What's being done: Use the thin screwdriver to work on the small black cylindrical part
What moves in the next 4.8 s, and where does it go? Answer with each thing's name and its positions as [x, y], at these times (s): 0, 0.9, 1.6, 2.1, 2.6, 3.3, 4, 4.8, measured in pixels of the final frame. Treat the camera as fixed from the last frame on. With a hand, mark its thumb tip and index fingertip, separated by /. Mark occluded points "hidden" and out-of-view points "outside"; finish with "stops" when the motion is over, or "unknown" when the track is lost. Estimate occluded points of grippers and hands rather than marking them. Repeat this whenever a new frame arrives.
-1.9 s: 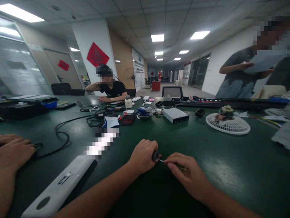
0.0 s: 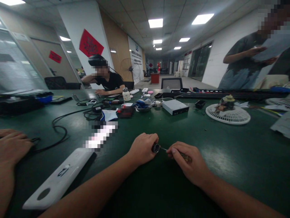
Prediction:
thin screwdriver with amber handle: [176, 154] [174, 156] [175, 154] [176, 154] [174, 154] [176, 154] [174, 146] [177, 145]
small round dark cap: [157, 148] [156, 148] [156, 148] [157, 149] [156, 146] [157, 146] [159, 150] [165, 150]
left hand: [156, 147]/[156, 144] [156, 147]/[156, 144] [157, 147]/[156, 144] [157, 147]/[157, 144] [157, 145]/[156, 144] [154, 144]/[155, 143] [157, 144]/[152, 144] [160, 155]/[160, 148]
right hand: [172, 150]/[167, 156] [169, 154]/[165, 159] [170, 152]/[166, 156] [171, 150]/[168, 155] [169, 157]/[165, 159] [169, 153]/[169, 158] [167, 150]/[167, 148] [169, 153]/[170, 150]

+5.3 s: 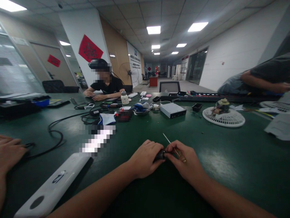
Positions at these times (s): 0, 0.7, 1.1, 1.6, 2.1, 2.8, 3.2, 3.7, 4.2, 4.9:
thin screwdriver with amber handle: [175, 149] [175, 149] [173, 157] [172, 159] [173, 158] [171, 161] [170, 161] [169, 162] [169, 161] [172, 157]
small black cylindrical part: [160, 155] [160, 156] [150, 148] [152, 151] stops
small round dark cap: [164, 154] [156, 150] [152, 148] [153, 151] [153, 151] [153, 151] [153, 151] [153, 151] [153, 151] [155, 150]
left hand: [164, 161]/[163, 156] [162, 159]/[165, 154] [151, 147]/[151, 145] [152, 149]/[153, 148] stops
right hand: [169, 154]/[169, 153] [167, 155]/[169, 154] [171, 155]/[163, 157] [168, 157]/[164, 160] [167, 156]/[163, 159] [165, 160]/[161, 164] [165, 161]/[161, 165] [164, 163]/[160, 166] [165, 162]/[160, 166] [167, 157]/[163, 161]

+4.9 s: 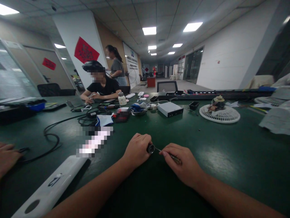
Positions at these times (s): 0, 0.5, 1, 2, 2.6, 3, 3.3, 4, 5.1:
thin screwdriver with amber handle: [169, 155] [168, 156] [169, 156] [171, 154] [175, 148] [171, 147] [173, 147] stops
small black cylindrical part: [150, 148] [151, 148] [151, 148] [152, 148] [153, 147] [152, 146] [154, 147] [159, 154] [154, 149]
small round dark cap: [152, 148] [153, 149] [153, 148] [154, 149] [164, 155] [164, 152] [163, 148] [161, 154] [156, 150]
left hand: [150, 147]/[150, 147] [150, 148]/[151, 147] [151, 148]/[151, 147] [151, 149]/[155, 146] [150, 149]/[158, 142] [150, 149]/[156, 144] [152, 152]/[155, 148] [160, 159]/[161, 155] [156, 153]/[158, 148]
right hand: [164, 155]/[160, 158] [164, 155]/[159, 159] [163, 155]/[158, 157] [166, 152]/[163, 158] [170, 145]/[167, 150] [167, 157]/[167, 155] [167, 153]/[169, 154] [165, 154]/[171, 154] [166, 147]/[162, 145]

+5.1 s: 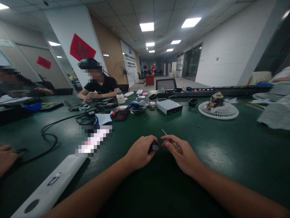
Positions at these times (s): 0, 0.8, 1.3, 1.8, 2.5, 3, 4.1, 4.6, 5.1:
thin screwdriver with amber handle: [172, 142] [172, 154] [171, 155] [172, 155] [169, 158] [168, 157] [169, 156] stops
left hand: [156, 150]/[157, 145] [158, 148]/[151, 148] [158, 149]/[151, 149] stops
right hand: [165, 144]/[161, 142] [165, 152]/[161, 158] [164, 153]/[160, 158] [164, 152]/[160, 158] [162, 158]/[159, 164] [161, 157]/[158, 163] [162, 155]/[160, 161] stops

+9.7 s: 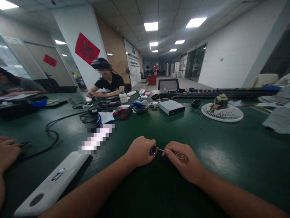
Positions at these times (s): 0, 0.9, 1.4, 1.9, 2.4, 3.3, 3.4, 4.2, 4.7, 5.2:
thin screwdriver with amber handle: [173, 154] [172, 154] [172, 158] [173, 154] [175, 156] [175, 143] [175, 142] [173, 154] stops
small black cylindrical part: [153, 150] [152, 150] [154, 152] [154, 148] [150, 144] [160, 153] [160, 154] [153, 148] stops
small round dark cap: [154, 150] [153, 150] [155, 152] [173, 166] [176, 170] [164, 154] [164, 154] [154, 149] stops
left hand: [157, 150]/[152, 151] [157, 149]/[152, 151] [158, 150]/[153, 151] [156, 147]/[152, 149] [153, 146]/[151, 143] [164, 160]/[165, 153] [164, 159]/[165, 154] [154, 148]/[152, 145] stops
right hand: [166, 152]/[163, 158] [165, 153]/[163, 160] [165, 156]/[162, 163] [167, 151]/[166, 159] [176, 176]/[172, 166] [167, 153]/[170, 150] [166, 153]/[170, 149] [166, 154]/[161, 158] [167, 153]/[163, 160] [166, 152]/[163, 157]

